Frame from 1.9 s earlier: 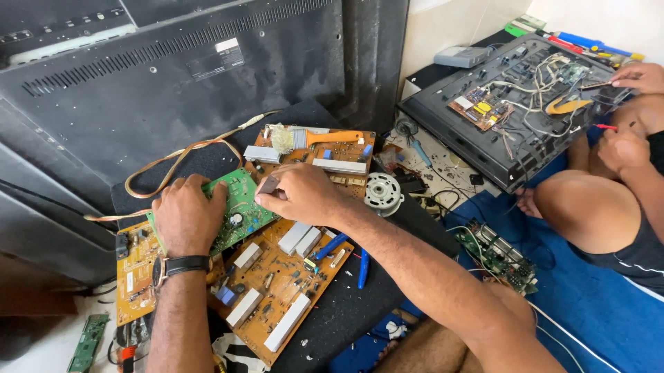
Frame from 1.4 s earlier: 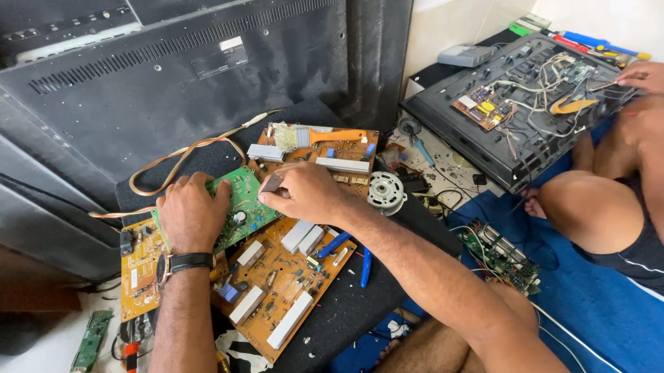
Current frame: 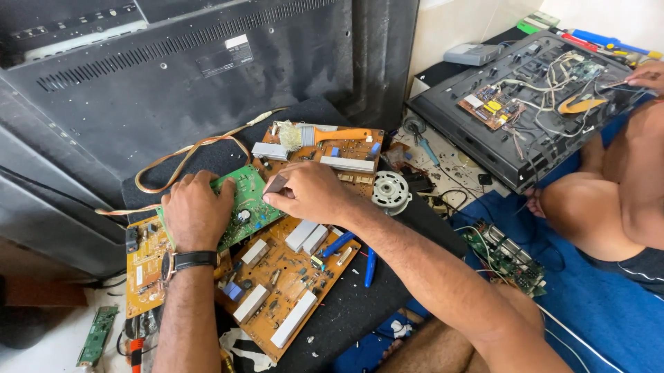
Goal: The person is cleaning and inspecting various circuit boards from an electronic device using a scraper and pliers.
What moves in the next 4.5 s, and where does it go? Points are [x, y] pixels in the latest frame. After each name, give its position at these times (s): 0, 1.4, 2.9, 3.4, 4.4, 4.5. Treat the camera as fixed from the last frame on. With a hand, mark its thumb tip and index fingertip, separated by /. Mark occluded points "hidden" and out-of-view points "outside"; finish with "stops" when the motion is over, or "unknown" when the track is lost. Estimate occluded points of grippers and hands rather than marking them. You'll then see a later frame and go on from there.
flat metal scraper blade: [275, 185] [277, 180] [286, 168] [281, 178] stops
right hand: [271, 193]/[270, 190] [267, 185]/[270, 194] [272, 180]/[266, 175] [269, 189]/[264, 185] [266, 191]/[265, 192] [266, 191]/[265, 192]

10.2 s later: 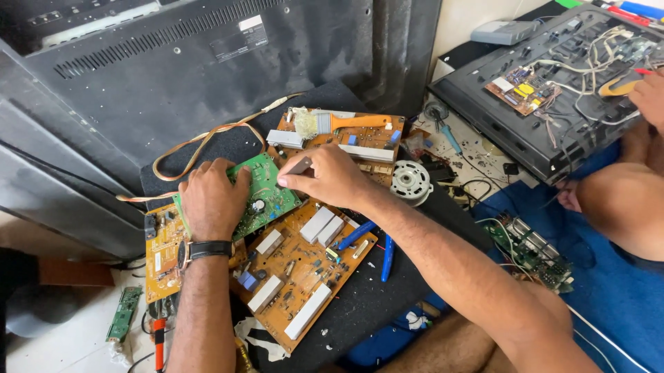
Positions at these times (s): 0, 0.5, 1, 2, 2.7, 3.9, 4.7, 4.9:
right hand: [287, 178]/[282, 182] [285, 178]/[283, 185] [284, 176]/[282, 182] [284, 180]/[281, 187] [283, 183]/[282, 189] [287, 185]/[285, 192] [288, 191]/[284, 190] [287, 192]/[282, 191]

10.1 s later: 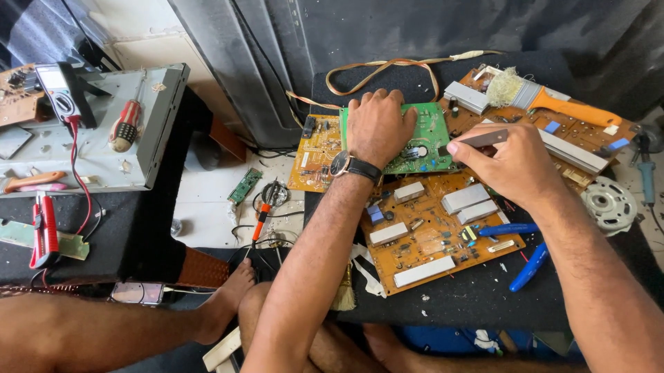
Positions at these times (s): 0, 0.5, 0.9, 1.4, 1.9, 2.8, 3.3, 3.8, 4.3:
green circuit board: [397, 139] [398, 140] [397, 140] [397, 140] [398, 141] [394, 136] [393, 99] [431, 127] [421, 148]
flat metal scraper blade: [479, 140] [480, 141] [478, 142] [478, 141] [479, 142] [526, 115] [550, 101] [566, 95] [488, 128]
left hand: [410, 111]/[394, 110] [410, 113]/[394, 111] [409, 112]/[394, 111] [410, 113]/[394, 112] [410, 113]/[394, 112] [409, 106]/[395, 100] [389, 55]/[375, 68] [394, 108]/[384, 120] [411, 84]/[394, 92]
right hand: [456, 146]/[459, 147] [456, 149]/[456, 152] [454, 151]/[455, 154] [454, 150]/[456, 150] [455, 150]/[455, 155] [495, 126]/[491, 124] [516, 97]/[516, 102] [529, 90]/[528, 87] [459, 135]/[456, 133]

